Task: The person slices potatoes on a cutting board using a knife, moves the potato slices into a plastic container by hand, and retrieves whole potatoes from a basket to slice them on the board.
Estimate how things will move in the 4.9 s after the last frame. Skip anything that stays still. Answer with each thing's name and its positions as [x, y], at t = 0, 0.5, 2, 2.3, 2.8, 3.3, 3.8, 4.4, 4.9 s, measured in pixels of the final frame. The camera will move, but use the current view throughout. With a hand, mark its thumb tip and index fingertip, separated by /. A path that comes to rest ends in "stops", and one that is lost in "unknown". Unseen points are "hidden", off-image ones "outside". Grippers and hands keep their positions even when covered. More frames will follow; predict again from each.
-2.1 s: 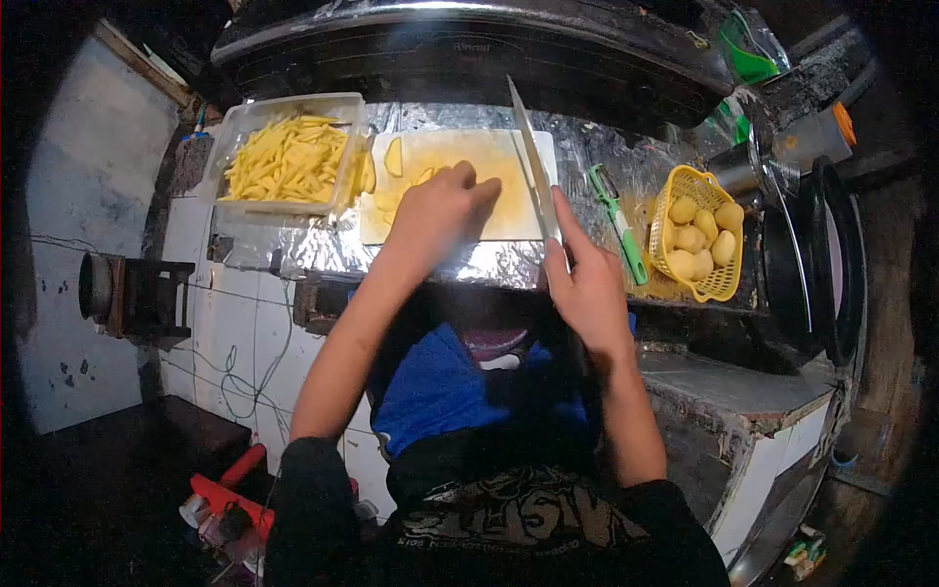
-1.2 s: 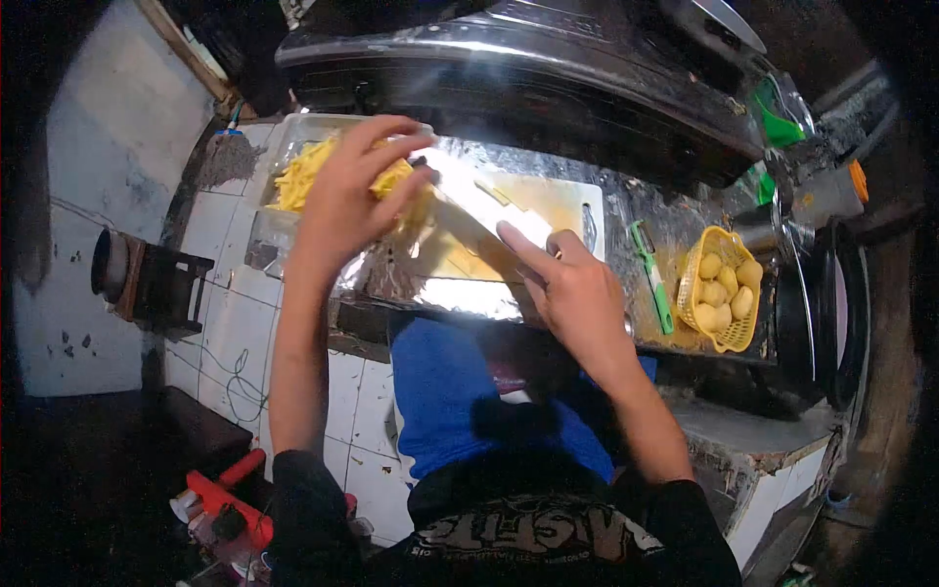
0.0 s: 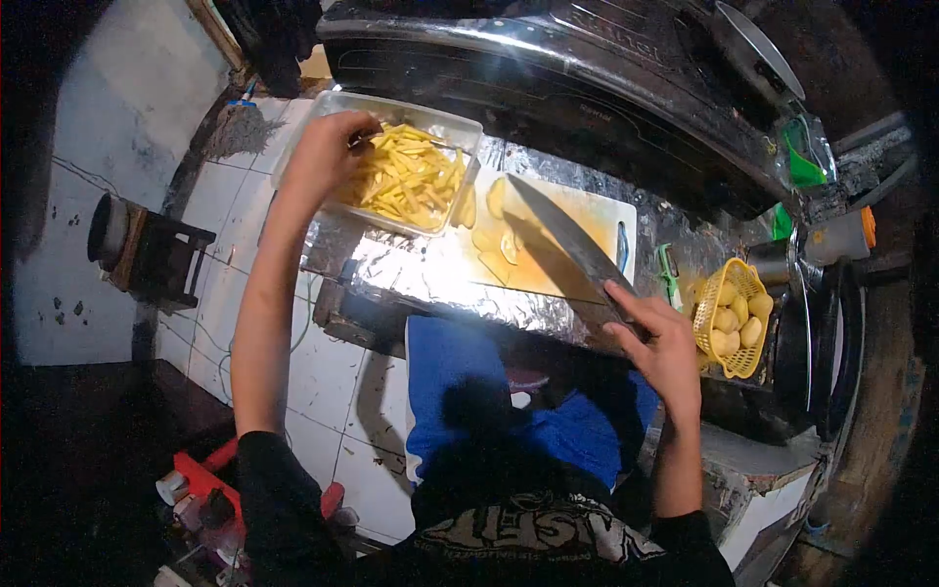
large kitchen knife: [575, 247] [625, 266] [638, 294] [637, 290] [616, 270] [608, 268] [639, 259] [669, 302] [658, 297]
small potato slice: hidden [546, 244] hidden [612, 242] [600, 250] [600, 251] hidden hidden hidden
left hand: [367, 147]/[372, 129] [339, 147]/[358, 120] [584, 244]/[580, 237] [596, 247]/[612, 237] [594, 254]/[595, 239] [595, 254]/[596, 238] [595, 254]/[603, 240] [606, 243]/[613, 232] [606, 244]/[609, 240]
right hand: [611, 332]/[613, 284] [639, 351]/[650, 309] [642, 356]/[656, 323] [639, 354]/[651, 320] [614, 347]/[622, 309] [590, 339]/[612, 294] [634, 328]/[650, 285] [656, 358]/[668, 322] [649, 358]/[662, 319]

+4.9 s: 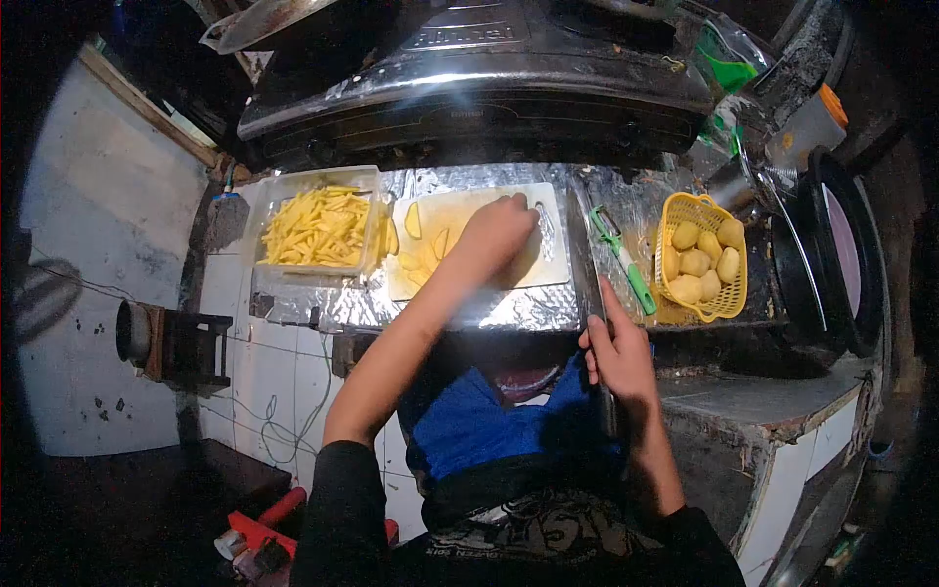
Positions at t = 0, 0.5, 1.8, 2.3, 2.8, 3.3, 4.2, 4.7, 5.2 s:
large kitchen knife: [585, 261] [592, 272] [549, 269] [551, 266] [528, 262] [518, 263] [535, 240] [366, 239] [422, 224]
small potato slice: hidden [482, 241] [472, 236] [494, 223] [505, 253] [504, 254] [548, 240] [404, 224] [281, 218]
left hand: [520, 228]/[526, 223] [517, 298]/[523, 282] [468, 253]/[471, 227] [498, 242]/[494, 222] [501, 266]/[496, 246] [505, 262]/[501, 247] [481, 268]/[490, 243] [331, 232]/[328, 206] [287, 210]/[283, 200]
right hand: [593, 324]/[601, 282] [599, 330]/[607, 288] [566, 336]/[574, 290] [567, 328]/[571, 289] [545, 335]/[552, 298] [539, 340]/[544, 307] [558, 319]/[556, 274] [407, 273]/[372, 247] [460, 273]/[444, 233]

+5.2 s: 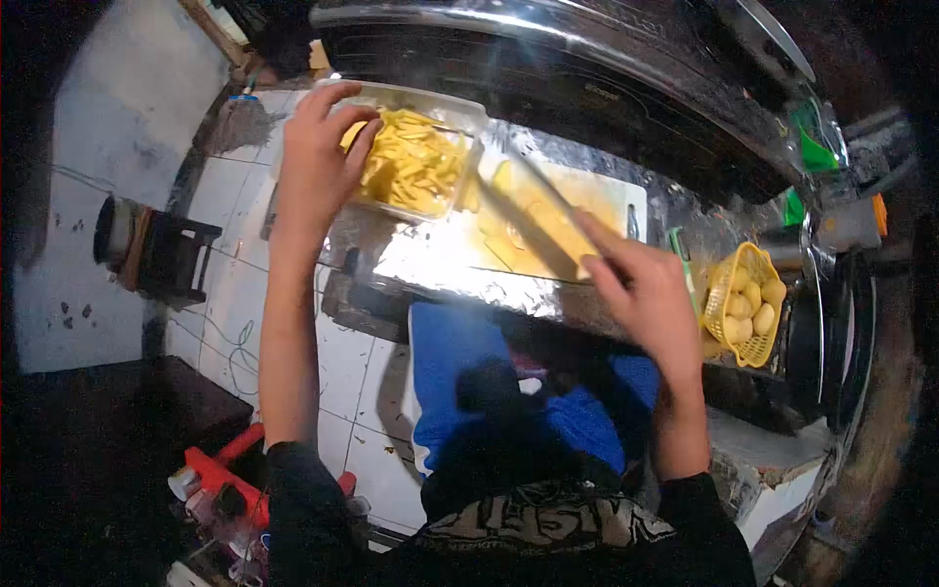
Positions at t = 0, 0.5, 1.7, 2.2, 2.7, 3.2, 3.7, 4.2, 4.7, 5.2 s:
large kitchen knife: [558, 200] [655, 263] [607, 250] [615, 253] [608, 229] [640, 254] [541, 164] [442, 171] [472, 151] [651, 230]
small potato slice: [544, 212] [542, 210] [595, 240] [593, 241] [593, 242] [648, 244] [557, 158] [430, 144] [387, 119] hidden
small potato slice: hidden hidden [495, 225] [495, 225] [495, 225] [495, 225] hidden hidden hidden [515, 241]
left hand: [370, 124]/[370, 109] [540, 230]/[532, 208] [586, 252]/[581, 231] [589, 245]/[580, 233] [590, 244]/[583, 234] [588, 250]/[603, 233] [385, 155]/[389, 130] [372, 158]/[406, 118] [363, 136]/[375, 114] [512, 241]/[517, 213]
right hand: [587, 270]/[580, 219] [664, 335]/[666, 308] [602, 327]/[614, 302] [614, 325]/[629, 283] [598, 300]/[624, 251] [633, 317]/[648, 277] [577, 262]/[565, 203] [493, 226]/[456, 182] [529, 221]/[491, 175] [655, 303]/[668, 260]

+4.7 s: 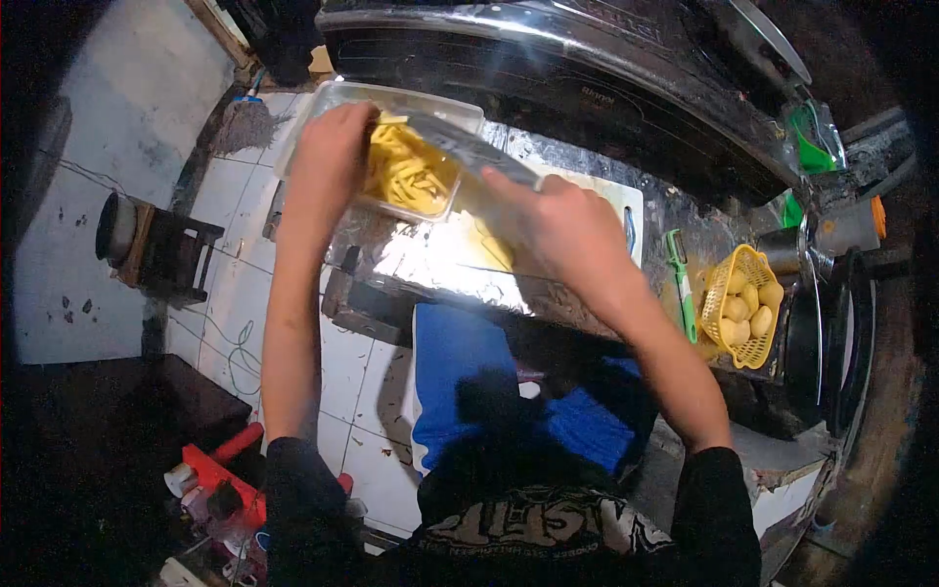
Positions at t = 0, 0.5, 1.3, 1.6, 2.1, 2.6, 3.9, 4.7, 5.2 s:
large kitchen knife: [469, 151] [646, 231] [608, 250] [599, 247] [592, 247] [595, 233] [543, 167] [437, 184] [652, 204]
small potato slice: hidden [511, 241] [584, 233] [582, 229] [581, 233] [581, 233] [570, 178] [378, 124] hidden
left hand: [365, 137]/[376, 115] [508, 240]/[513, 214] [583, 250]/[582, 225] [581, 246]/[580, 225] [583, 248]/[579, 224] [579, 245]/[577, 224] [455, 194]/[471, 165] [367, 137]/[384, 106] [482, 178]/[486, 161]
right hand: [524, 220]/[487, 174] [650, 303]/[663, 261] [617, 327]/[623, 291] [602, 334]/[609, 302] [595, 325]/[595, 290] [602, 299]/[614, 249] [585, 266]/[569, 208] [529, 248]/[485, 206] [674, 299]/[684, 259]

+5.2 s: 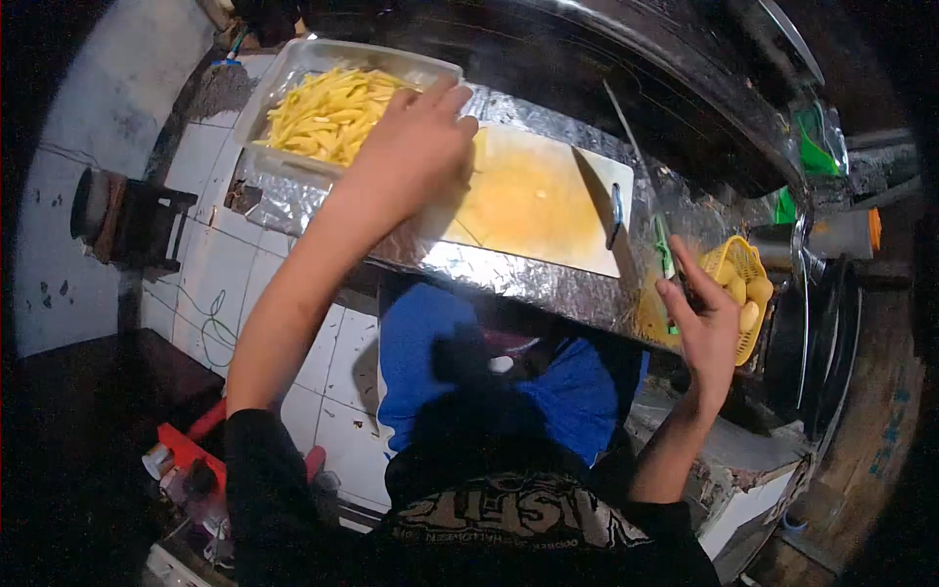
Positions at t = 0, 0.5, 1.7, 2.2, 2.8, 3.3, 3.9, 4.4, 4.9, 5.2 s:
large kitchen knife: [646, 183] [649, 235] [586, 228] [576, 228] [581, 199] [577, 181] [635, 246] [637, 254] [616, 259] [612, 261]
half-moon potato slice: hidden hidden [559, 192] [553, 191] [550, 193] [551, 194] [559, 201] [559, 209] [329, 78] hidden
left hand: [455, 143]/[461, 124] [473, 155]/[480, 151] [549, 209]/[550, 189] [547, 206]/[544, 187] [545, 206]/[544, 186] [544, 203]/[542, 187] [550, 206]/[553, 198] [546, 214]/[554, 200] [346, 77]/[336, 59] [399, 94]/[400, 65]
right hand: [663, 289]/[676, 247] [656, 318]/[669, 279] [593, 298]/[597, 260] [585, 308]/[592, 264] [585, 267]/[592, 232] [578, 240]/[591, 201] [631, 314]/[642, 275] [629, 324]/[635, 289] [618, 325]/[624, 288] [616, 330]/[623, 291]

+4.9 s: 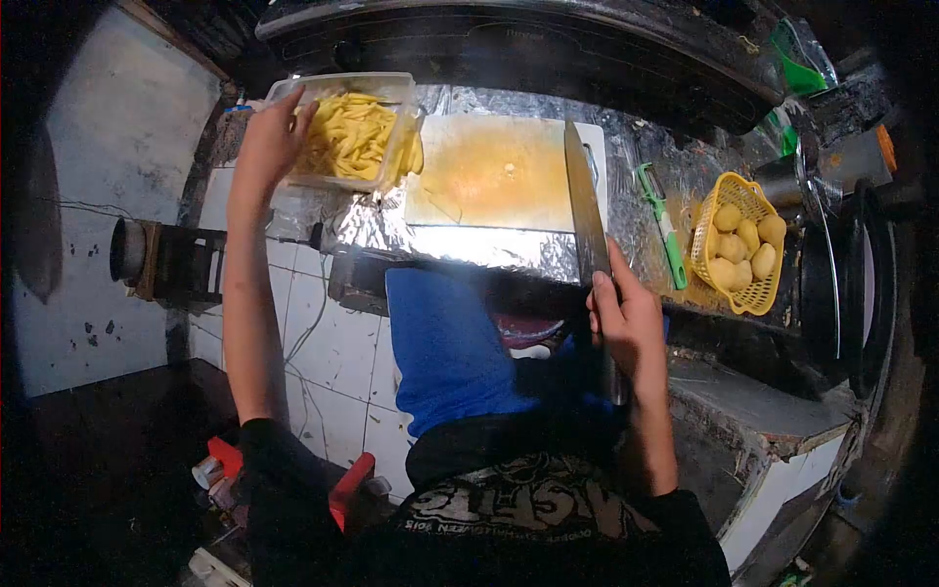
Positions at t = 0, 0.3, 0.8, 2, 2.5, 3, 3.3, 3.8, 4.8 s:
large kitchen knife: [587, 213] [584, 216] [588, 219] [585, 220] [571, 222] [600, 218] [578, 216] [569, 203] [557, 189]
thick potato slice: [415, 153] [415, 153] hidden [544, 185] [546, 182] [554, 171] [546, 196] stops
left hand: [315, 105]/[306, 93] [356, 108]/[353, 85] [427, 159]/[433, 139] [514, 204]/[528, 187] [535, 200]/[544, 174] [535, 200]/[556, 191] [534, 205]/[542, 184] [541, 197]/[542, 176] [538, 196]/[538, 179]
right hand: [599, 279]/[605, 242] [598, 284]/[604, 245] [604, 288]/[608, 249] [599, 289]/[605, 252] [585, 297]/[590, 260] [612, 293]/[616, 256] [585, 290]/[596, 246] [583, 278]/[589, 238] [565, 256]/[576, 216]

